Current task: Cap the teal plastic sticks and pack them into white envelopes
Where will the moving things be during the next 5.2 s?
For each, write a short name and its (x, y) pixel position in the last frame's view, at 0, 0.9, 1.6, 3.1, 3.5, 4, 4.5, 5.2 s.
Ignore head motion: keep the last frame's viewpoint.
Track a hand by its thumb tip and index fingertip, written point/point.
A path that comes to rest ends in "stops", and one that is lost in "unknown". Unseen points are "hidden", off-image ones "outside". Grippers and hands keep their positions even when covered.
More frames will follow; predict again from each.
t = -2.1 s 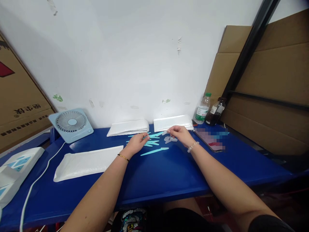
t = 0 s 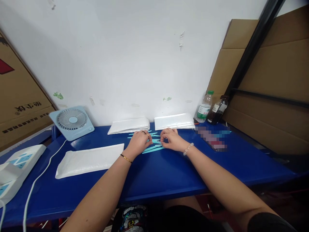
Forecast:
left hand: (153, 142)/(151, 142) (147, 140)/(146, 141) (151, 140)/(149, 141) (150, 138)/(150, 140) (141, 137)/(141, 135) (142, 135)/(140, 138) (147, 136)/(147, 139) (146, 138)/(147, 136)
right hand: (163, 143)/(163, 144) (175, 138)/(176, 139) (165, 141)/(167, 142) (162, 137)/(163, 140) (175, 133)/(174, 134) (174, 135)/(174, 137) (168, 133)/(165, 133) (168, 138)/(168, 137)

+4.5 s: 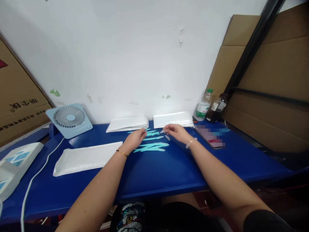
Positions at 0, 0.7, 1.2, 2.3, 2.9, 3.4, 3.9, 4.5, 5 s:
right hand: (166, 131)/(164, 131) (167, 136)/(166, 135) (170, 137)/(170, 136) (159, 133)/(158, 133) (161, 130)/(161, 131) (167, 130)/(166, 132) (166, 134)/(166, 134) (164, 128)/(164, 127) (161, 129)/(161, 131)

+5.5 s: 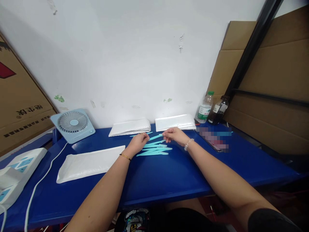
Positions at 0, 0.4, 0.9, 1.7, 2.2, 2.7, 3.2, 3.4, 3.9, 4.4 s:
bunch of teal plastic sticks: (154, 149) (154, 149) (154, 149) (154, 149) (158, 148) (159, 149) (159, 135) (152, 138) (151, 133) (167, 130)
left hand: (149, 138)/(148, 142) (145, 138)/(144, 134) (140, 138)/(140, 141) (143, 136)/(144, 139) (157, 158)/(155, 139) (155, 153)/(154, 150) (156, 141)/(155, 140) (161, 140)/(158, 142) (159, 143)/(157, 139) (122, 162)/(126, 140)
right hand: (162, 135)/(163, 137) (176, 132)/(171, 131) (169, 135)/(168, 136) (160, 137)/(159, 136) (165, 152)/(162, 137) (165, 150)/(162, 147) (167, 120)/(160, 123) (149, 127)/(142, 128) (148, 142)/(148, 120) (165, 120)/(165, 125)

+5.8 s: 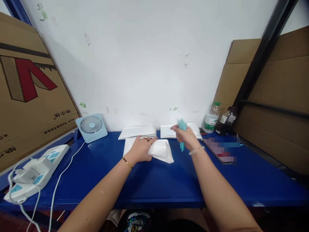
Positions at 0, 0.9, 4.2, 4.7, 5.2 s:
white padded envelope: (151, 150) (148, 144) (134, 137) (133, 153) (135, 124)
bunch of teal plastic sticks: (182, 133) (172, 119) hidden hidden hidden
left hand: (151, 157)/(158, 138) (155, 151)/(151, 129) (150, 142)/(136, 123) (148, 143)/(153, 144) (125, 135)/(131, 132)
right hand: (173, 129)/(174, 130) (170, 107)/(167, 114) (147, 120)/(151, 114) (151, 129)/(150, 118) (151, 119)/(152, 123)

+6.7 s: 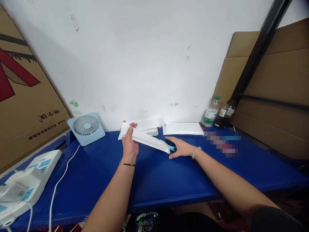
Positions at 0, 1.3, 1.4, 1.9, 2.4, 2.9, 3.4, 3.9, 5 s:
white padded envelope: (145, 139) (108, 156) (110, 154) stops
left hand: (131, 127)/(125, 122) (139, 151)/(137, 134) (146, 149)/(144, 138) (159, 144)/(158, 146) (162, 138)/(162, 138) (168, 146)/(166, 146) (163, 140)/(162, 139) (160, 138)/(158, 142) (157, 137)/(156, 136)
right hand: (171, 159)/(165, 137) (171, 144)/(167, 142) (172, 143)/(169, 143) (172, 144)/(173, 144) (178, 138)/(178, 138) (175, 145)/(177, 145) (177, 140)/(179, 140) (178, 147)/(179, 146) (178, 139)/(178, 139)

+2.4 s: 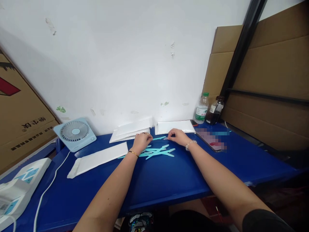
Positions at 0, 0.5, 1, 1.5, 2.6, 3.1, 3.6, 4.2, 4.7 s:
left hand: (152, 139)/(152, 139) (157, 147)/(156, 147) (153, 142)/(153, 141) (148, 139)/(147, 143) (146, 139)/(146, 138) (148, 145)/(146, 145) (151, 143)/(150, 140) (150, 143)/(149, 145) (155, 147)/(154, 146)
right hand: (168, 138)/(169, 138) (165, 146)/(166, 145) (168, 140)/(170, 140) (168, 147)/(168, 146) (169, 139)/(168, 139) (159, 142)/(159, 143) (168, 138)/(170, 139) (166, 143)/(166, 143) (170, 158)/(171, 156)

